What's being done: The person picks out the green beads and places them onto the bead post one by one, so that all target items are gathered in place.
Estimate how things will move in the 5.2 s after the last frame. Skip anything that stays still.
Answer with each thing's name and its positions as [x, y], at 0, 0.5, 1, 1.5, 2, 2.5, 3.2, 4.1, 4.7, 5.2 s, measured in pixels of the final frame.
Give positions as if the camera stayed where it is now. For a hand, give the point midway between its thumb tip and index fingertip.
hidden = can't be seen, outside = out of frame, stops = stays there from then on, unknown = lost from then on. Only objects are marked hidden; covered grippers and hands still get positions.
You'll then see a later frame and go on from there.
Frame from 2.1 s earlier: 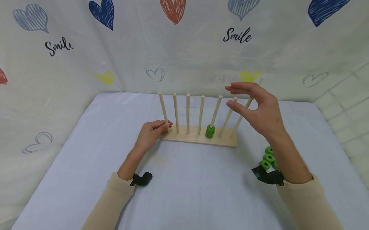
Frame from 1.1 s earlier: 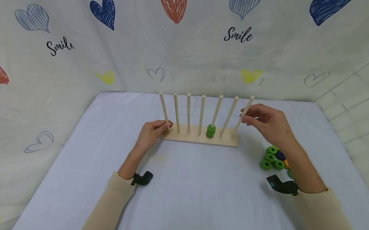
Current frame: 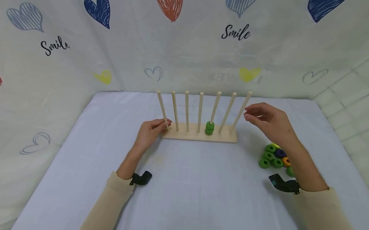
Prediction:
green wooden bead: [270, 149] [270, 149] [270, 149] [270, 149] [270, 149] [270, 149] [269, 145] [260, 117] [261, 103] [260, 92]
right hand: [251, 115] [264, 131] [272, 143] [272, 148] [273, 150] [275, 150] [274, 145] [265, 118] [267, 103] [265, 92]

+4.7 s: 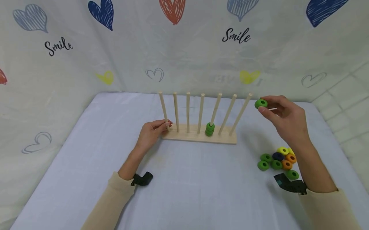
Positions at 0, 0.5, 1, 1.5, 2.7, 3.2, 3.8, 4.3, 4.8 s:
green wooden bead: [261, 104] [260, 94] [257, 88] [244, 89] [224, 91] [222, 91] [220, 94] [220, 95] [211, 123]
right hand: [267, 105] [265, 94] [263, 89] [250, 89] [229, 91] [227, 92] [230, 95] [229, 96] [235, 97]

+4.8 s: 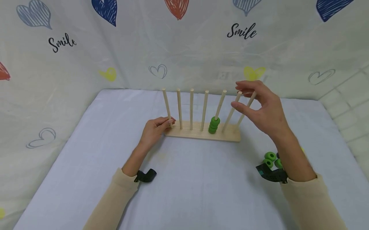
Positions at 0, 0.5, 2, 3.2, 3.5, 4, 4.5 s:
green wooden bead: [270, 157] [270, 157] [270, 157] [271, 156] [269, 153] [268, 137] [268, 119]
right hand: [240, 94] [254, 106] [271, 149] [273, 157] [272, 154] [271, 138] [272, 120]

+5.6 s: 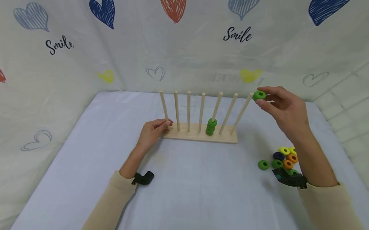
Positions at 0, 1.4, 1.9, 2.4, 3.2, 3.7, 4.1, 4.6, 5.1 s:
green wooden bead: [259, 96] [230, 89] [223, 90] [213, 118] stops
right hand: [264, 96] [236, 90] [228, 91] [231, 91] [257, 104] [264, 121] [262, 139] [263, 151] [264, 159]

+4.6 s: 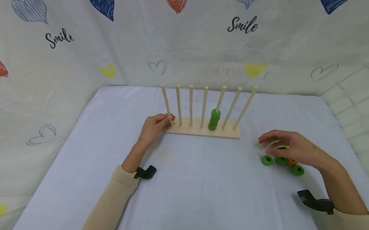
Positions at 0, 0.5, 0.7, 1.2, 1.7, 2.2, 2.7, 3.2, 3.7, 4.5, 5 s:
green wooden bead: [267, 160] [267, 160] [267, 159] [265, 158] [265, 143] [266, 125] [267, 109] [269, 91] [261, 81] [234, 83] [228, 84]
right hand: [268, 147] [268, 155] [270, 158] [269, 160] [269, 146] [270, 126] [269, 109] [274, 91] [266, 81] [240, 83] [233, 84]

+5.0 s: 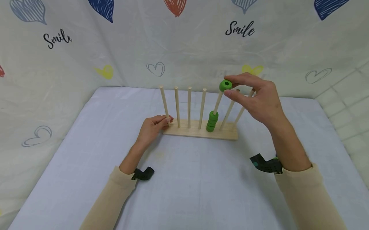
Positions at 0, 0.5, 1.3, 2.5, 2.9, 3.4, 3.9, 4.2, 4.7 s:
green wooden bead: [225, 86] [215, 110] stops
green wooden bead: [277, 160] [277, 160] [277, 160] [277, 160] [277, 160] [277, 159] [273, 147] [270, 138] [265, 114]
right hand: [231, 86] [230, 87] [262, 94] [277, 148] [277, 155] [277, 161] [276, 149] [273, 140] [270, 117]

